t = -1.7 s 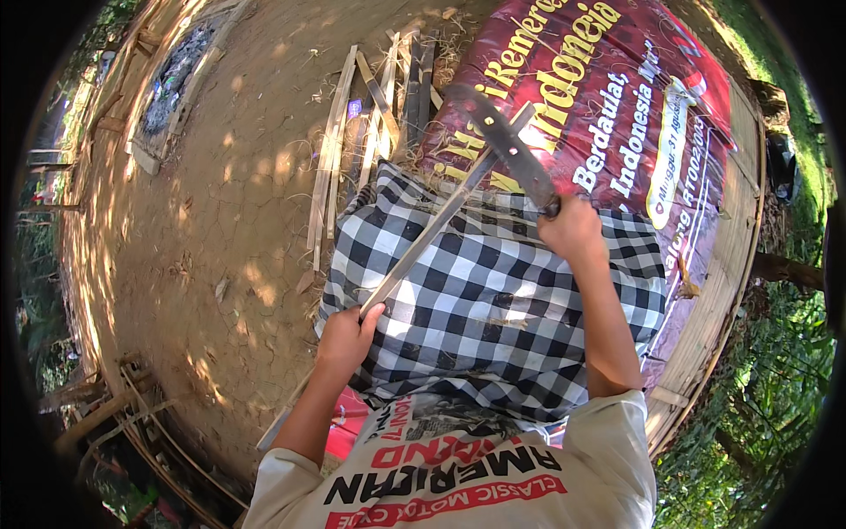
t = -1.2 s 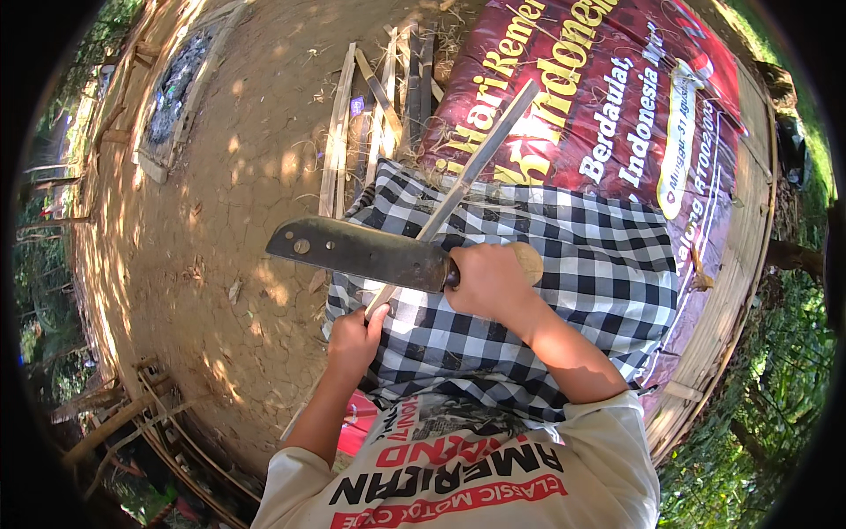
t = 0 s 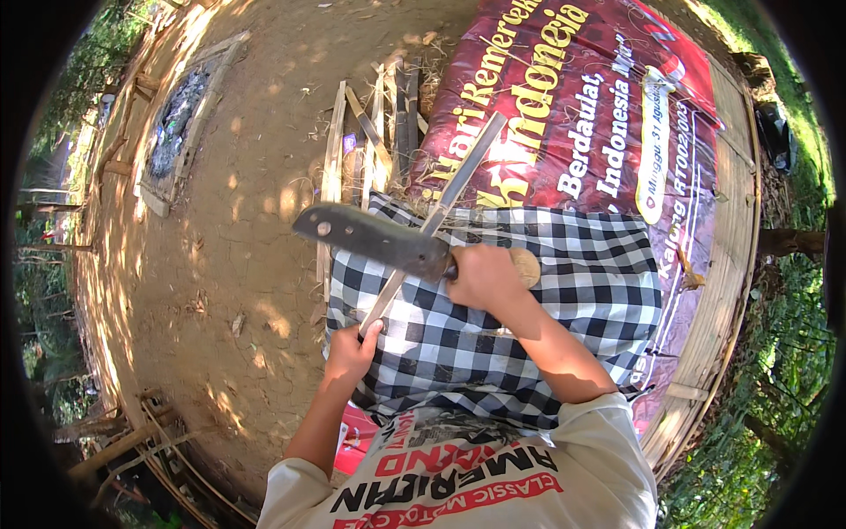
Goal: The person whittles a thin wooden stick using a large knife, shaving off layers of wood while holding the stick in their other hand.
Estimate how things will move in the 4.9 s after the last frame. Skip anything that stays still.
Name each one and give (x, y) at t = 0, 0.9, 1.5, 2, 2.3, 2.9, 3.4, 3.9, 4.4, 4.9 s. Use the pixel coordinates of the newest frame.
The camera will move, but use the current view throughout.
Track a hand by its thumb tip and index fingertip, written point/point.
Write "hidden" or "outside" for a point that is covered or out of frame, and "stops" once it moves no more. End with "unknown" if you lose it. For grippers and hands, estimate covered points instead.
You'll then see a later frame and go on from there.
large knife with wooden handle: (412, 251) (474, 199) (618, 227) (568, 215) (482, 238) (487, 233) (506, 217) (484, 241) (497, 232) (467, 256)
thin bamboo stick: (403, 271) (441, 248) (524, 264) (430, 246) (412, 250) (415, 264) (428, 259) (418, 269) stops
left hand: (382, 323)/(372, 338) (407, 319)/(398, 336) (449, 348)/(438, 350) (367, 330)/(360, 342) (366, 326)/(355, 336) (371, 326)/(359, 335) stops
right hand: (458, 275)/(464, 265) (484, 273)/(494, 268) (540, 258)/(557, 258) (552, 299)/(555, 281) (511, 312)/(501, 294) (489, 287)/(497, 280) (510, 282)/(516, 271) (495, 296)/(501, 284) (502, 295)/(506, 281) (479, 312)/(484, 302)

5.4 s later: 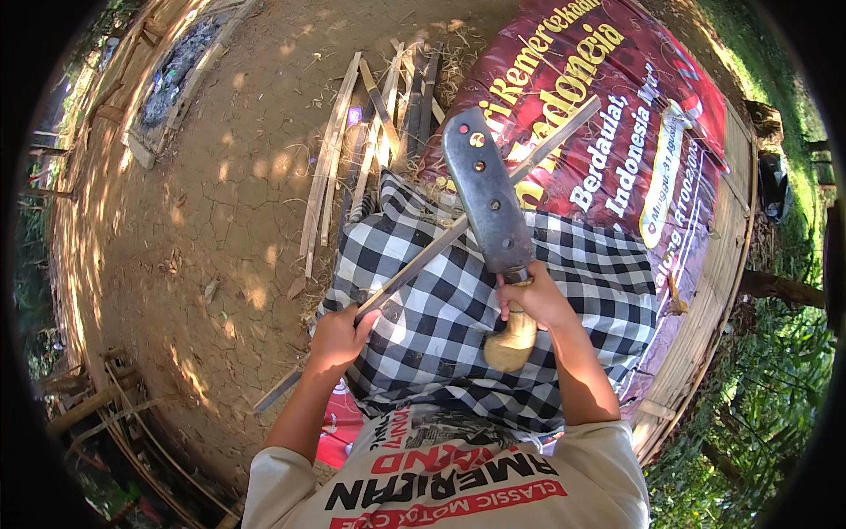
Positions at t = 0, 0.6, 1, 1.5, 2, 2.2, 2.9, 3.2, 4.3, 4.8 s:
large knife with wooden handle: (504, 238) (458, 265) (453, 276) (596, 246) (594, 267) (603, 284) (569, 285) (543, 310) (598, 279) (649, 282)
thin bamboo stick: (428, 254) (437, 242) (444, 236) (443, 231) (535, 215) (552, 210) (544, 288) (564, 278) (540, 303) (553, 247)
left hand: (376, 313)/(356, 322) (374, 311)/(356, 319) (375, 313)/(359, 320) (374, 308)/(357, 322) (448, 308)/(432, 319) (467, 302)/(445, 318) (489, 345)/(464, 348) (474, 353)/(452, 354) (471, 359)/(448, 363) (441, 359)/(427, 360)
right hand: (494, 301)/(500, 290) (482, 321)/(485, 312) (474, 329)/(476, 322) (564, 286)/(571, 282) (564, 310)/(569, 304) (569, 310)/(576, 304) (560, 358)/(567, 350) (554, 375)/(555, 370) (563, 362)/(566, 354) (610, 323)/(616, 314)

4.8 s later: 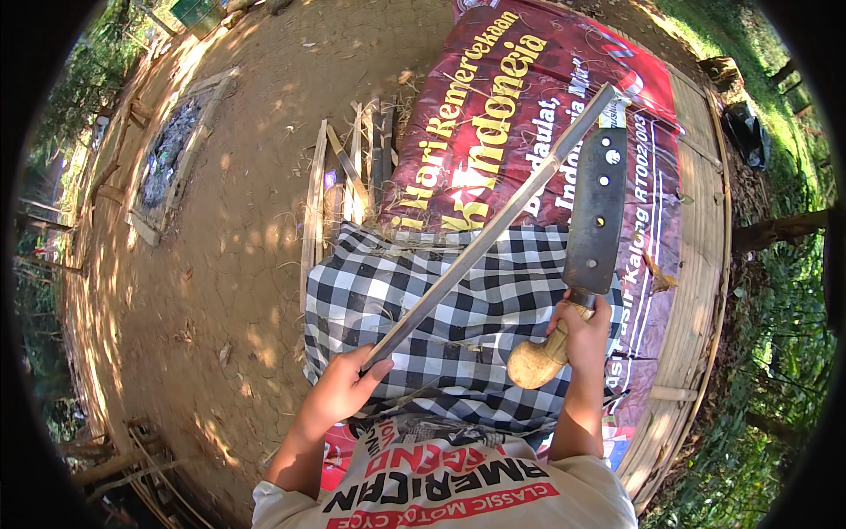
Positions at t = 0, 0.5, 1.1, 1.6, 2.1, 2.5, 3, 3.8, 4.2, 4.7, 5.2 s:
large knife with wooden handle: (591, 258) (556, 240) (413, 259) (426, 256) (397, 305) (416, 282) (499, 262) (432, 249) (389, 293) (378, 312) (402, 305)
thin bamboo stick: (476, 249) (438, 210) (414, 234) (436, 243) (440, 254) (440, 253) (271, 218) (390, 274) (390, 269) (391, 278) (393, 278)
left hand: (390, 363)/(381, 368) (357, 355)/(354, 377) (345, 358)/(341, 385) (351, 350)/(341, 381) (349, 346)/(339, 380) (350, 346)/(341, 381) (274, 329)/(280, 358) (347, 346)/(337, 357) (358, 349)/(348, 363) stops
right hand: (559, 308)/(565, 298) (533, 308)/(541, 298) (462, 301)/(469, 279) (441, 296)/(449, 300) (421, 332)/(431, 333) (426, 321)/(436, 323) (488, 322)/(495, 315) (477, 320)/(484, 294) (429, 312)/(430, 292) (415, 318)/(418, 307) (444, 303)/(442, 291)

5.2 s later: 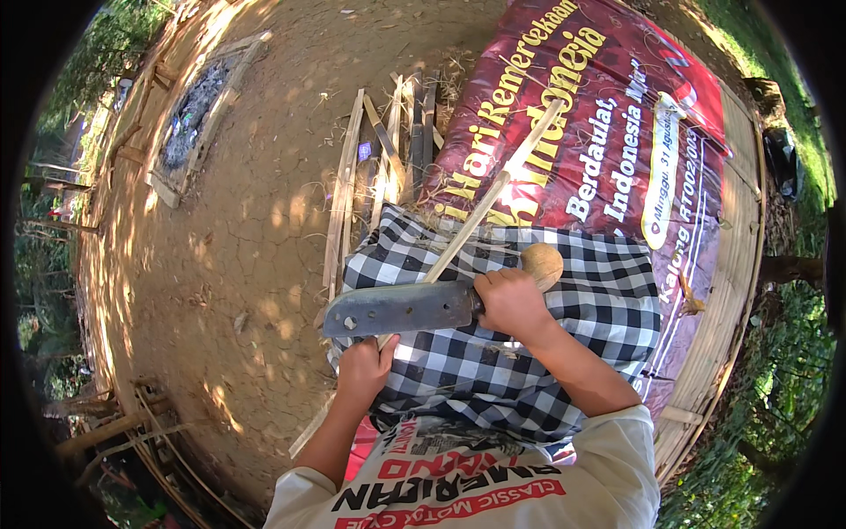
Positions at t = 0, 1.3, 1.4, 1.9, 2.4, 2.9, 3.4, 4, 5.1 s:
large knife with wooden handle: (443, 304) (424, 286) (428, 281) (466, 274) (510, 246) (428, 284) (518, 221) (518, 215) (530, 190)
right hand: (486, 306)/(486, 294) (471, 300)/(475, 290) (473, 290)/(476, 281) (513, 271)/(516, 260) (540, 274)/(550, 261) (468, 282)/(469, 279) (558, 234)/(564, 222) (550, 242)/(558, 231) (556, 222)/(563, 216)

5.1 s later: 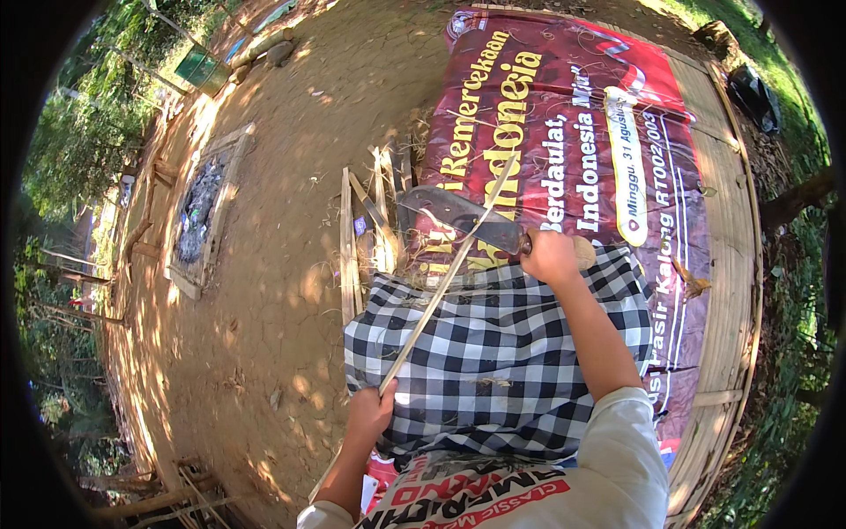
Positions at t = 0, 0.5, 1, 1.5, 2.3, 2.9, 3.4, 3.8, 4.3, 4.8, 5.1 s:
large knife with wooden handle: (496, 230) (485, 248) (498, 225) (515, 197) (521, 212) (549, 173) (510, 190) (455, 283) (457, 254) (513, 201) (491, 238)
thin bamboo stick: (424, 320) (419, 322) (422, 320) (421, 324) (414, 324) (408, 292) (420, 323) (417, 323) (423, 312) stops
left hand: (395, 382)/(381, 403) (392, 381)/(379, 401) (392, 384)/(379, 405) (392, 381)/(376, 402) (386, 384)/(372, 404) (384, 377)/(376, 398) (387, 396)/(381, 401) (389, 399)/(385, 401) (386, 398)/(385, 405) (378, 403)/(375, 404) (379, 402)/(374, 406)
right hand: (527, 252)/(533, 244) (516, 269)/(517, 251) (536, 244)/(540, 234) (543, 236)/(548, 232) (557, 232)/(561, 223) (558, 222)/(564, 220) (522, 250)/(526, 242) (500, 287)/(498, 272) (505, 274)/(507, 260) (511, 249)/(516, 246) (500, 285)/(504, 279)

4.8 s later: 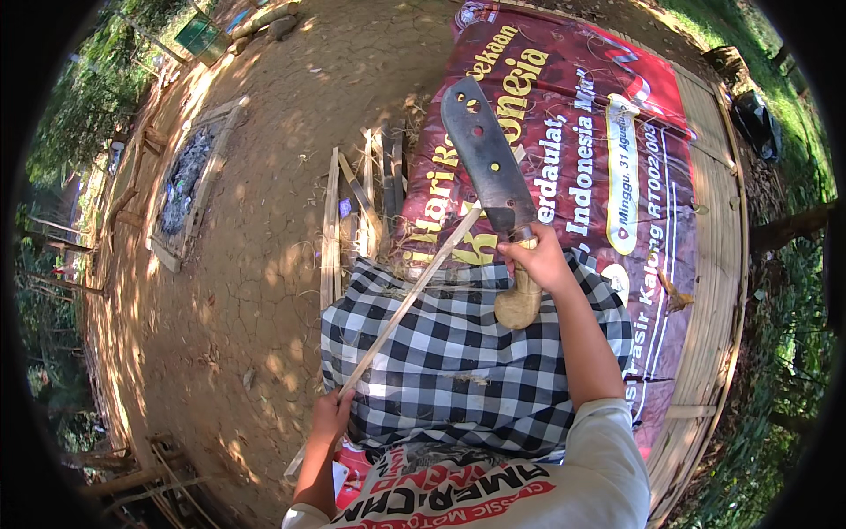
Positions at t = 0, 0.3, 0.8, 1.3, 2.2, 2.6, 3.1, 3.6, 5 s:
large knife with wooden handle: (505, 198) (479, 234) (510, 239) (537, 241) (505, 252) (512, 257) (506, 271) (531, 248) (521, 236)
thin bamboo stick: (400, 308) (405, 307) (415, 316) (430, 311) (427, 311) (431, 312) (421, 322) (425, 314) (427, 308)
right hand: (499, 247)/(504, 244) (485, 282)/(489, 276) (511, 295)/(516, 288) (523, 305)/(527, 299) (509, 314)/(512, 309) (514, 318)/(517, 313) (517, 326)/(518, 317) (519, 309)/(523, 303) (515, 301)/(517, 292)

